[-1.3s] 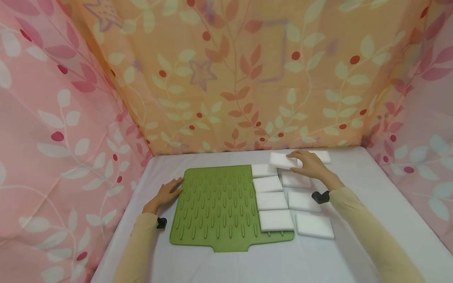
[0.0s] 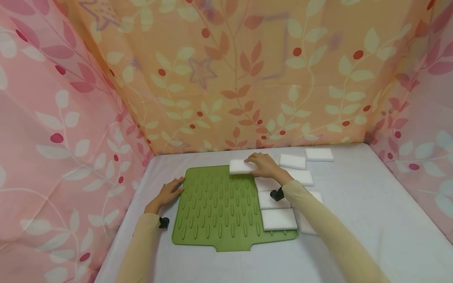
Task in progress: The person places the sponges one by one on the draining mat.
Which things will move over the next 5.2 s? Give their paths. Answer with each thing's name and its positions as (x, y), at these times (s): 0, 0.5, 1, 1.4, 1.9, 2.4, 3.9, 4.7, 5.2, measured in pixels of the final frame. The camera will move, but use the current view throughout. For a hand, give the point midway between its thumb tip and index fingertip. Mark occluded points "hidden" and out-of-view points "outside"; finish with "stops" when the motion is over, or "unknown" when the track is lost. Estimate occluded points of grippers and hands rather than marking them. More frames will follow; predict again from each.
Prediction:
right hand: (247, 168) (242, 170) (242, 171) (248, 165) (265, 159) (285, 155) (323, 155) stops

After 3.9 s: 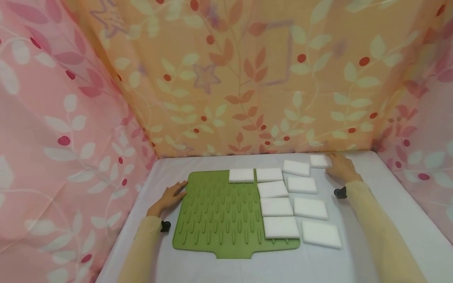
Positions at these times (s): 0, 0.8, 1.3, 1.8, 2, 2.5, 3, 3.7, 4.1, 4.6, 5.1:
white rectangular sponge: (322, 161) (322, 160) (323, 159) (319, 157) (316, 157) (306, 158) (293, 162) (273, 167) (261, 171) (249, 179) (242, 187)
right hand: (328, 161) (328, 160) (329, 159) (325, 158) (322, 158) (311, 159) (297, 163) (275, 168) (263, 173) (251, 181) (243, 188)

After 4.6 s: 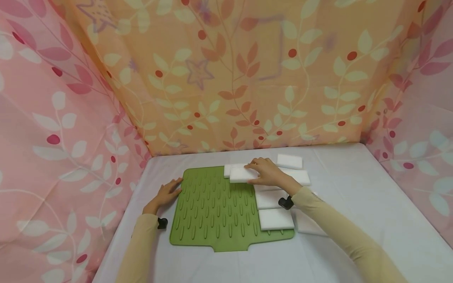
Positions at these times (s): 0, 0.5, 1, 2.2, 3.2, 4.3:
white rectangular sponge: (243, 175) (236, 183) stops
right hand: (245, 176) (238, 183) (238, 186) (254, 174) (285, 158) (293, 161)

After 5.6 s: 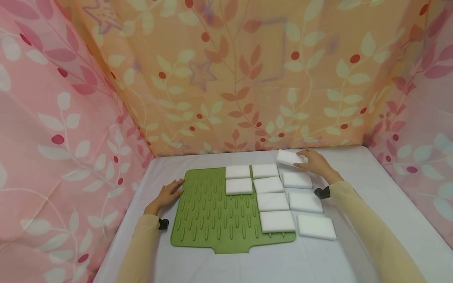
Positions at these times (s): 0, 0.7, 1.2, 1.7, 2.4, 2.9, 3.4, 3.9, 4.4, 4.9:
white rectangular sponge: (290, 159) (279, 159) (268, 164) (260, 175) (247, 188) (241, 198) (240, 202) stops
right hand: (296, 159) (285, 160) (274, 166) (265, 177) (252, 190) (246, 198) (244, 202) (245, 204) (244, 204) (250, 198)

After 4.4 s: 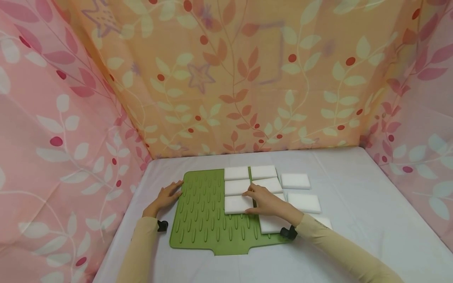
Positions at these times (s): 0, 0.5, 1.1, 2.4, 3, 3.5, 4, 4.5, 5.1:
white rectangular sponge: (296, 181) (296, 181) (296, 181) (296, 181) (295, 180) (295, 180) (296, 178) (288, 178) (271, 188)
right hand: (243, 205) (248, 199) (264, 190) (296, 182) (302, 184) (303, 182) (304, 180) (296, 181) (279, 191)

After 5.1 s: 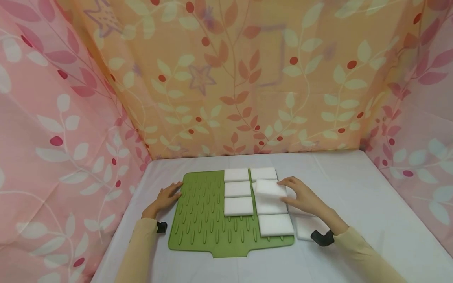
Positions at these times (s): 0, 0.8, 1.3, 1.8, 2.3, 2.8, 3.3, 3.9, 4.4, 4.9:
white rectangular sponge: (271, 190) (250, 207) (241, 223) (239, 228) stops
right hand: (279, 193) (258, 210) (249, 225) (245, 230) (245, 231) (248, 227) (262, 218) (288, 207) (302, 206) (310, 207)

